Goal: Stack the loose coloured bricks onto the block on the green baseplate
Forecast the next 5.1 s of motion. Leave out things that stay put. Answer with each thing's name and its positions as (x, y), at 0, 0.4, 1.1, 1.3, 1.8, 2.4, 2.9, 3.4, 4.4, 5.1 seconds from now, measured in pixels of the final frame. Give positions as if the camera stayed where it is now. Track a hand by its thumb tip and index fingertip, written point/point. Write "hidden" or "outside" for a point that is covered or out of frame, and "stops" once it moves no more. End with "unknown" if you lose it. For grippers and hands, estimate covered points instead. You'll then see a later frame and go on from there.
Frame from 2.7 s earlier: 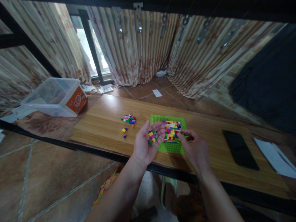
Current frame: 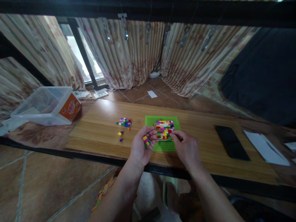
handful of small coloured bricks: (147, 141) (146, 141) (153, 142) (153, 141) (155, 142) (150, 139) (147, 139) (147, 139) (147, 139) (155, 141)
left hand: (147, 128)/(153, 128) (147, 127)/(153, 128) (147, 124)/(162, 126) (147, 124)/(162, 125) (149, 124)/(164, 126) (145, 123)/(158, 124) (144, 123)/(153, 123) (144, 123)/(154, 124) (145, 123)/(155, 124) (149, 124)/(164, 124)
right hand: (172, 133)/(170, 135) (175, 133)/(175, 134) (170, 132)/(173, 133) (174, 131)/(175, 132) (162, 144)/(157, 140) (173, 137)/(172, 136) (177, 135)/(177, 135) (174, 134)/(173, 135) (174, 130)/(173, 131) (176, 132)/(172, 129)

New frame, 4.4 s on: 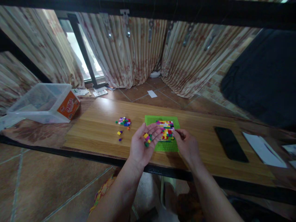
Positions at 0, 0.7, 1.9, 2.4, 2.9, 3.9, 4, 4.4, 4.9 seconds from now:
handful of small coloured bricks: (148, 139) (155, 142) (147, 139) (145, 138) (148, 140) (159, 139) (160, 139) (158, 137) (148, 138)
small green brick: (147, 144) (153, 147) (146, 143) (145, 143) (148, 145) (158, 146) (160, 146) (176, 139) (176, 135)
left hand: (145, 123)/(156, 125) (149, 124)/(164, 125) (143, 123)/(153, 123) (142, 124)/(149, 124) (145, 124)/(153, 126) (147, 122)/(164, 121) (148, 122)/(165, 121) (150, 124)/(163, 124) (149, 130)/(150, 130)
right hand: (174, 130)/(173, 132) (177, 133)/(172, 130) (184, 134)/(181, 133) (176, 134)/(174, 134) (173, 134)/(175, 134) (164, 147)/(162, 146) (162, 148)/(160, 149) (178, 141)/(175, 141) (179, 138)/(175, 137)

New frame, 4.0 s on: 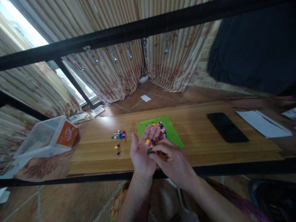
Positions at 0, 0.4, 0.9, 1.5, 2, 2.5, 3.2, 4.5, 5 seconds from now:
handful of small coloured bricks: (149, 144) (147, 143) (141, 146) hidden hidden hidden hidden hidden hidden
small green brick: (150, 152) (165, 140) (168, 135) (166, 134) hidden hidden hidden hidden hidden
small yellow brick: hidden hidden hidden (141, 140) (143, 138) (148, 136) (157, 139) (153, 135) (142, 134)
left hand: (134, 132)/(150, 126) (137, 133)/(149, 129) (141, 138)/(141, 137) (144, 140)/(142, 136) (147, 137)/(143, 135) (151, 137)/(147, 133) (161, 141)/(159, 141) (154, 137)/(153, 138) (144, 134)/(144, 137)
right hand: (153, 153)/(151, 154) (166, 141)/(165, 142) (171, 137)/(167, 137) (166, 136)/(166, 133) (166, 135)/(166, 128) (155, 142)/(153, 140) (160, 140)/(158, 141) (164, 135)/(164, 134) (164, 137)/(164, 137)

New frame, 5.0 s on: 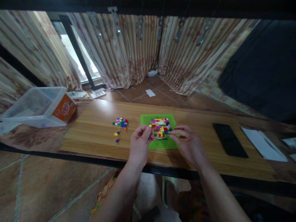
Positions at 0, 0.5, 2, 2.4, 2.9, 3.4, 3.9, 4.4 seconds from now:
small yellow brick: (150, 126) (151, 127) (169, 133) (168, 133) (166, 134) (165, 134) hidden hidden
small magenta brick: hidden hidden hidden hidden hidden hidden (155, 129) (161, 133)
left hand: (153, 127)/(151, 130) (154, 128)/(152, 131) (170, 136)/(166, 136) (158, 129)/(154, 130) (158, 129)/(154, 130) (157, 129)/(153, 131) (158, 128)/(155, 131) (162, 131)/(159, 132)
right hand: (170, 135)/(169, 134) (169, 133)/(170, 133) (171, 132)/(168, 134) (170, 133)/(168, 134) (168, 132)/(167, 133) (167, 132)/(169, 133) (170, 132)/(167, 131) (165, 134)/(162, 133)

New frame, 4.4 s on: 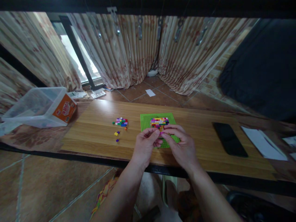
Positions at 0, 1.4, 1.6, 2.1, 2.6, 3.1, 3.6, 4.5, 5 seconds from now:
small yellow brick: hidden hidden hidden (159, 132) (161, 135) (168, 132) (162, 134) hidden hidden
left hand: (162, 130)/(159, 132) (154, 127)/(153, 129) (154, 128)/(153, 129) (162, 132)/(162, 130) (164, 134)/(163, 132) (155, 129)/(153, 129) (154, 132)/(150, 130) (155, 136)/(157, 134) (157, 135)/(162, 133)
right hand: (165, 134)/(162, 133) (167, 133)/(164, 134) (167, 133)/(164, 135) (162, 133)/(160, 132) (164, 133)/(162, 133) (169, 132)/(167, 132) (164, 133)/(163, 133) (166, 137)/(162, 135) (168, 132)/(168, 127)

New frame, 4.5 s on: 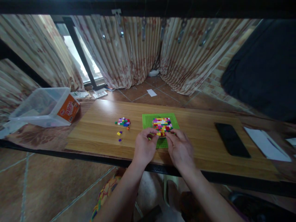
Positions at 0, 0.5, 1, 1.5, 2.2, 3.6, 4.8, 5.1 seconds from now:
yellow square brick: (118, 133) (118, 133) (118, 133) (118, 133) (118, 133) (162, 132) (163, 130) hidden
left hand: (157, 135)/(159, 134) (159, 135)/(164, 133) (160, 134)/(161, 133) (158, 135)/(158, 133) (122, 133)/(118, 130) (160, 135)/(157, 131) (158, 134)/(162, 131) (158, 135)/(161, 137)
right hand: (168, 136)/(164, 135) (170, 132)/(170, 127) (165, 131)/(170, 124) (164, 130)/(169, 125) (173, 127)/(172, 124) (168, 131)/(166, 132) (176, 127)/(175, 125) (178, 126)/(177, 124)

